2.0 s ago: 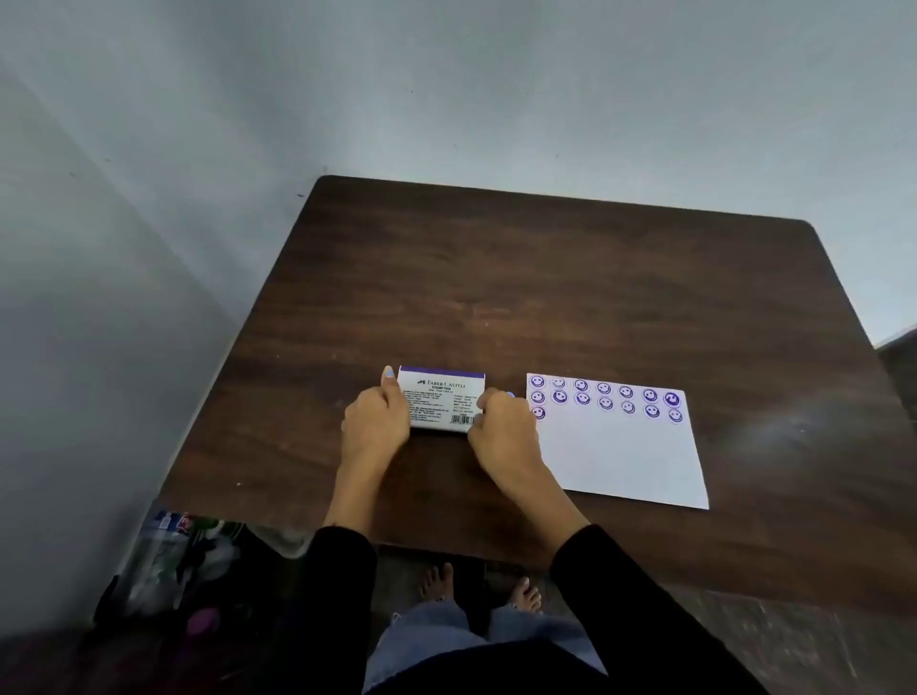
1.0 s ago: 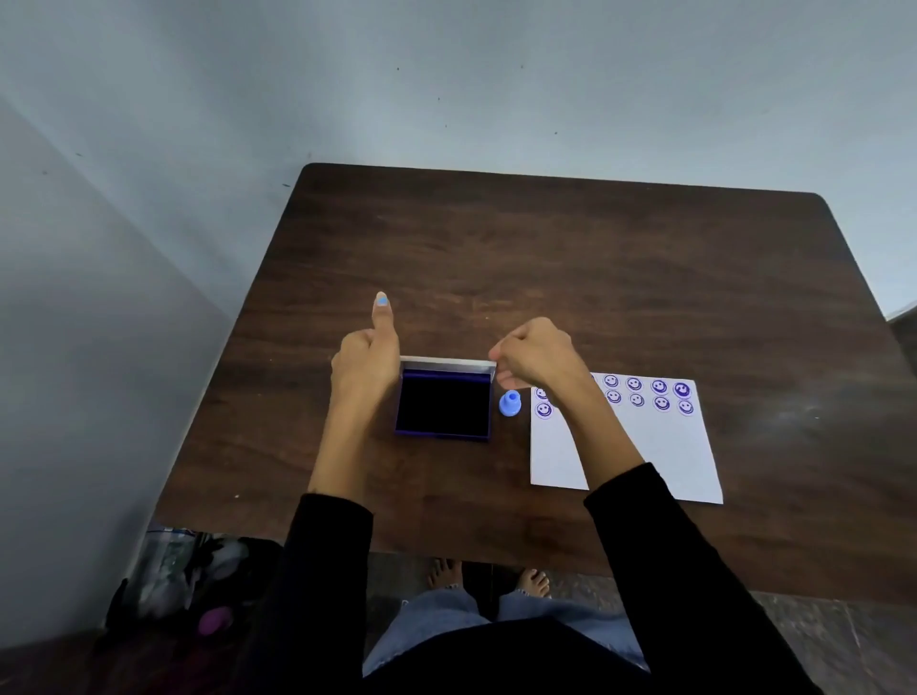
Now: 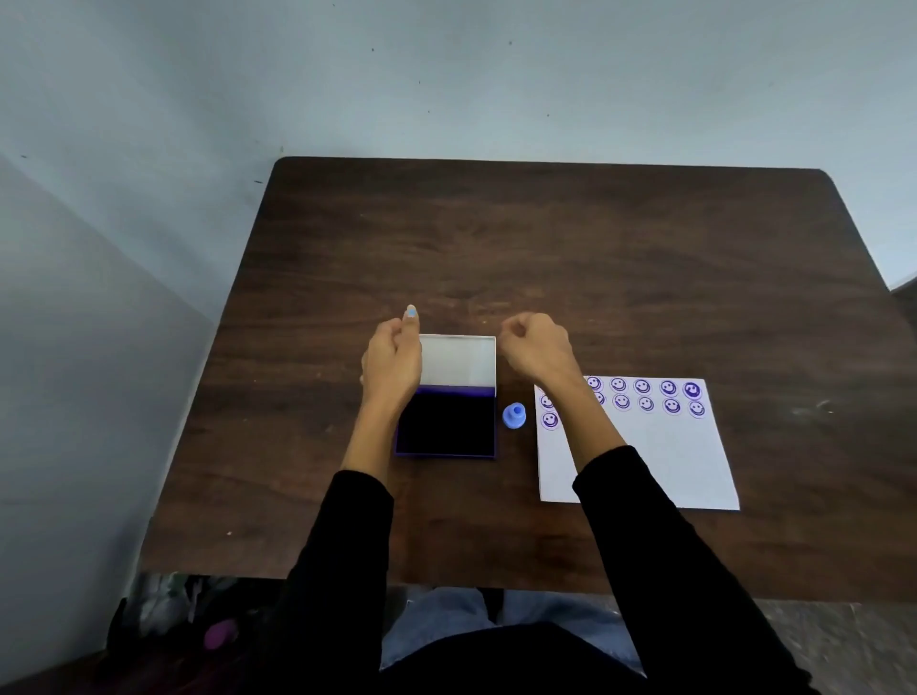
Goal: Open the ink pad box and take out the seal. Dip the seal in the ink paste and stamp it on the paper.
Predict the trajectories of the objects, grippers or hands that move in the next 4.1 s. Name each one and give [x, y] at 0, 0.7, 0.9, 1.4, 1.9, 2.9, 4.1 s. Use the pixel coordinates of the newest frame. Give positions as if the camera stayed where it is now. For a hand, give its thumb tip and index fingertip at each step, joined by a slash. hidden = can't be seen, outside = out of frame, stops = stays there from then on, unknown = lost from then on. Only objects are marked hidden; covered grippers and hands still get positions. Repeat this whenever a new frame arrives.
small blue seal stamp: [514, 414] [518, 412] [517, 407] [526, 401] [530, 406] [502, 355] [426, 424]
left hand: [409, 307]/[410, 327] [485, 416]/[486, 379] [515, 413]/[495, 397] [529, 404]/[506, 387] [531, 415]/[512, 399] [487, 448]/[367, 397] [463, 446]/[389, 400]
right hand: [508, 333]/[496, 331] [514, 410]/[518, 399] [517, 400]/[518, 397] [521, 390]/[532, 389] [527, 402]/[525, 387] [505, 349]/[490, 349] [417, 427]/[423, 408]

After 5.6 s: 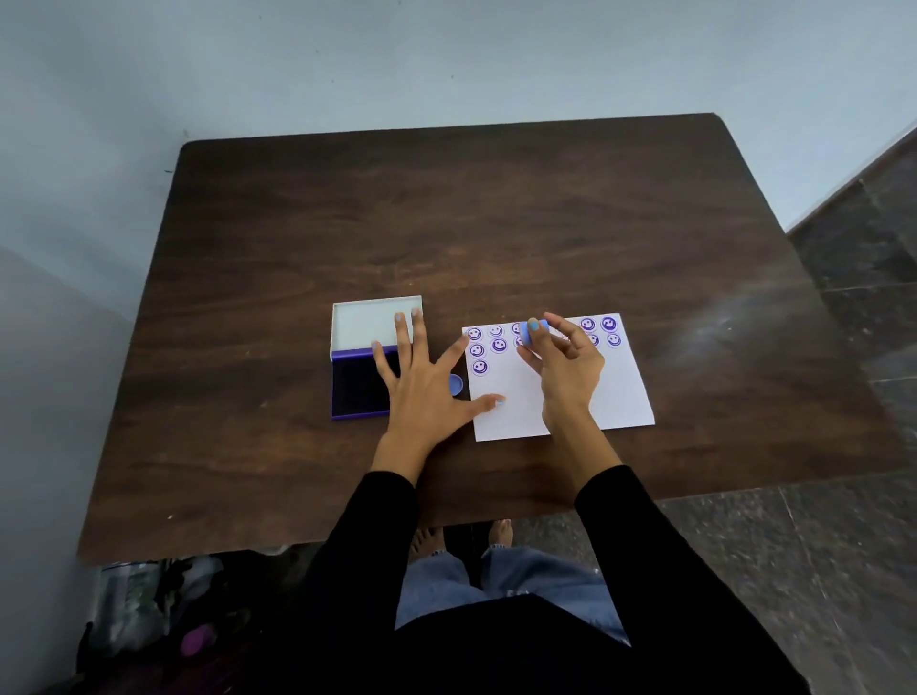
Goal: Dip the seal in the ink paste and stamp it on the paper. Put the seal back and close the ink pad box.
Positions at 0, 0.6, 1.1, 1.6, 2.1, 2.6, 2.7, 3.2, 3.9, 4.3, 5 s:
small blue seal stamp: [532, 331] [510, 362] [505, 362] [504, 362] [505, 362] [590, 313] [594, 314] [539, 297] [430, 314] [432, 315] [431, 325]
round blue stamp cap: [454, 384] [454, 384] [454, 384] [454, 384] [454, 384] [454, 384] [454, 384] [445, 358] [414, 328] [421, 324] [422, 335]
left hand: [498, 393]/[464, 331] [503, 406]/[480, 340] [500, 406]/[478, 340] [499, 407]/[477, 340] [500, 408]/[478, 342] [476, 397]/[446, 353] [465, 404]/[439, 363] [451, 364]/[438, 354] [424, 334]/[411, 312] [428, 333]/[411, 313] [426, 346]/[407, 320]
right hand: [533, 323]/[543, 316] [505, 365]/[521, 347] [501, 365]/[515, 350] [498, 364]/[511, 355] [498, 362]/[512, 353] [579, 305]/[597, 305] [585, 306]/[602, 307] [535, 295]/[543, 292] [429, 316]/[429, 306] [434, 318]/[430, 310] [429, 331]/[430, 318]

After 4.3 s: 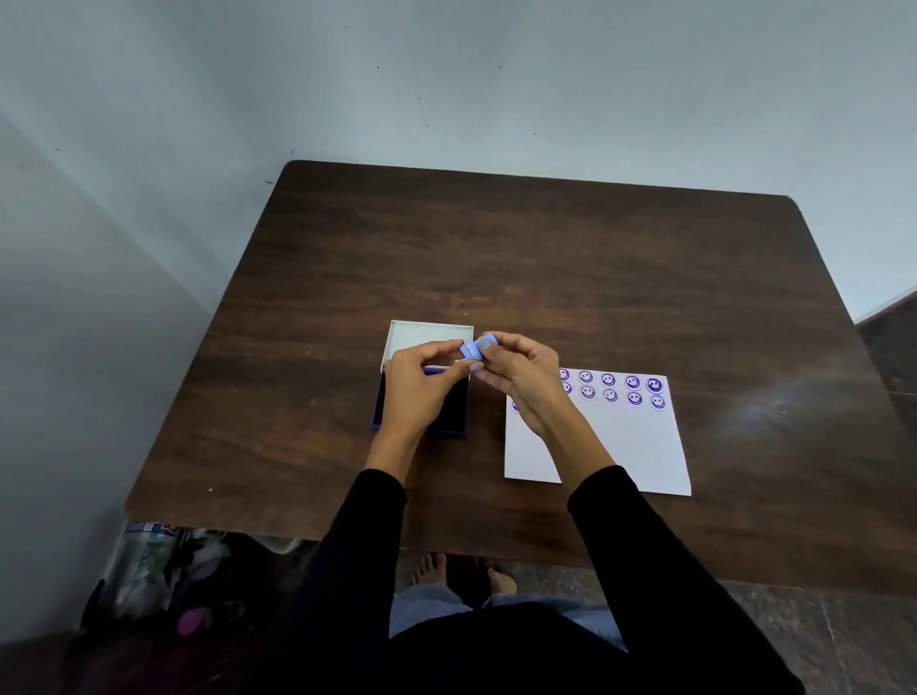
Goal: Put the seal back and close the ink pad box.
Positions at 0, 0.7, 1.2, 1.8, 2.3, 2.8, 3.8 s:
purple ink pad box with white hinged lid: [428, 373] [428, 373] [428, 373] [422, 370] [419, 376] [417, 403] [419, 404]
small blue seal stamp: [481, 344] [479, 353] [489, 389] stops
round blue stamp cap: [470, 351] [469, 361] [488, 396] stops
left hand: [475, 360]/[462, 339] [471, 372]/[456, 345] [411, 328]/[399, 323] [376, 291]/[391, 338] [346, 285]/[377, 320] [370, 345]/[375, 388] [387, 344]/[378, 385]
right hand: [483, 347]/[480, 339] [476, 359]/[479, 347] [491, 397]/[486, 373] [470, 337]/[477, 333] [472, 312]/[468, 328] [472, 402]/[467, 402] [496, 393]/[488, 370]

